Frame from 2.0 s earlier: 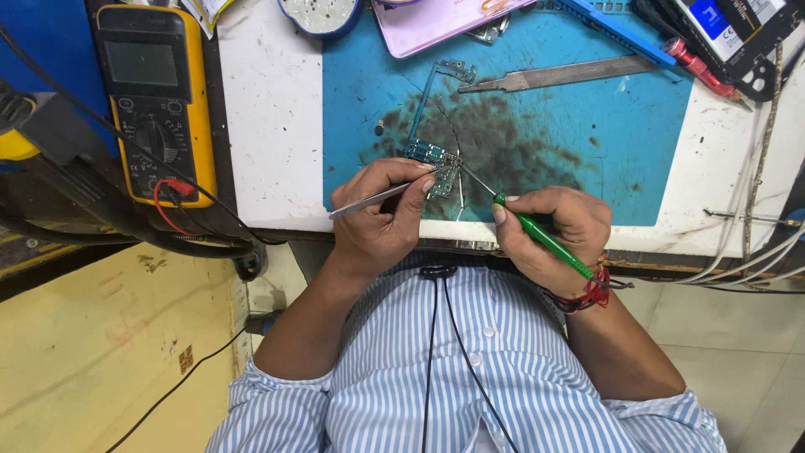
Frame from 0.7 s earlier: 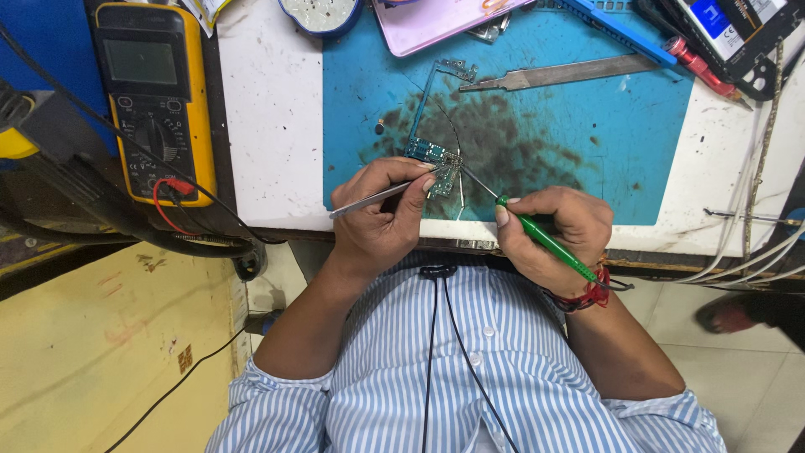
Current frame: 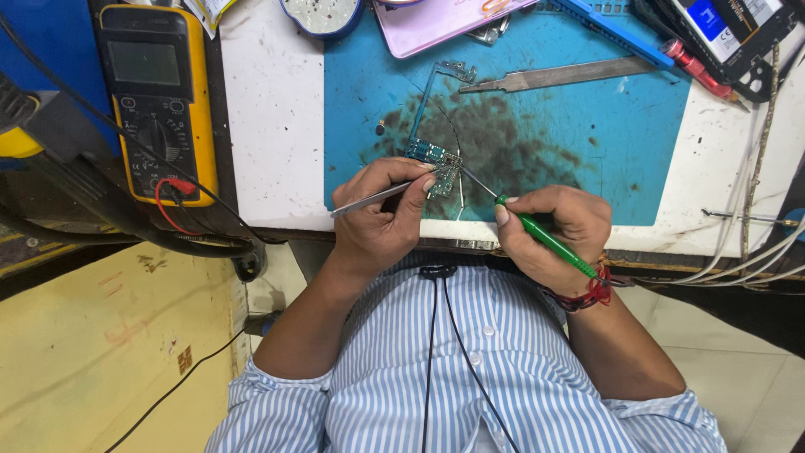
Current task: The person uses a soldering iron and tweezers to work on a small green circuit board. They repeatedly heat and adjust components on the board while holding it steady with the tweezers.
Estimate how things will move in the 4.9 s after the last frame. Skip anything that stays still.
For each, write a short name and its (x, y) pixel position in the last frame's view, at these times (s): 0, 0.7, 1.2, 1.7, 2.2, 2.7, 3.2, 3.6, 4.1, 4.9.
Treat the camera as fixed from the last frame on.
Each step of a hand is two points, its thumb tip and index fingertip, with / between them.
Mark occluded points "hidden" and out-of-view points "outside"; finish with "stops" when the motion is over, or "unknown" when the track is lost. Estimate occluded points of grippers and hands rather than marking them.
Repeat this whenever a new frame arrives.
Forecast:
green soldering iron: (532, 228) (465, 196) (466, 192) (503, 169) (538, 232) (543, 239) stops
metal tweezers: (389, 193) (328, 174) (323, 179) (344, 184) (394, 187) (411, 191) stops
small green circuit board: (434, 160) (422, 170) (425, 165) (466, 144) stops
left hand: (429, 177)/(425, 171) (351, 162)/(347, 157) (343, 166)/(339, 159) (372, 172)/(362, 161) (438, 171)/(434, 166) (450, 178)/(446, 175) stops
right hand: (506, 209)/(516, 207) (432, 214)/(438, 163) (435, 206)/(442, 163) (444, 183)/(494, 134) (519, 204)/(536, 199) (517, 213)/(534, 215) stops

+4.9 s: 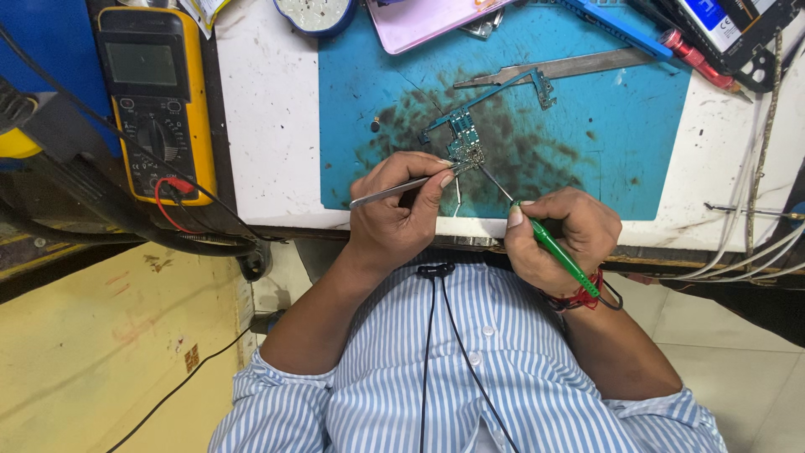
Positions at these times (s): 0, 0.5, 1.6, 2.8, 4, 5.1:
green soldering iron: (542, 234) (541, 231) (538, 232) (540, 233) (551, 219) (570, 204)
right hand: (517, 208)/(534, 211) (516, 204)/(533, 207) (514, 206)/(531, 209) (515, 206)/(531, 209) (524, 201)/(542, 192) (536, 184)/(548, 183)

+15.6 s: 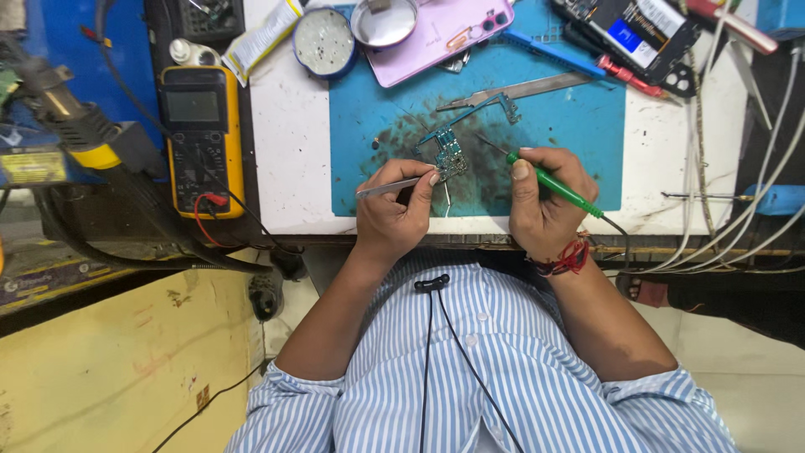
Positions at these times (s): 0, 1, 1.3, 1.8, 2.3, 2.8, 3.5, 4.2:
green soldering iron: (550, 182) (558, 225) (528, 209) (523, 216) stops
right hand: (522, 159)/(526, 152) (534, 199)/(534, 203) (506, 188)/(517, 179) (499, 192)/(511, 190) stops

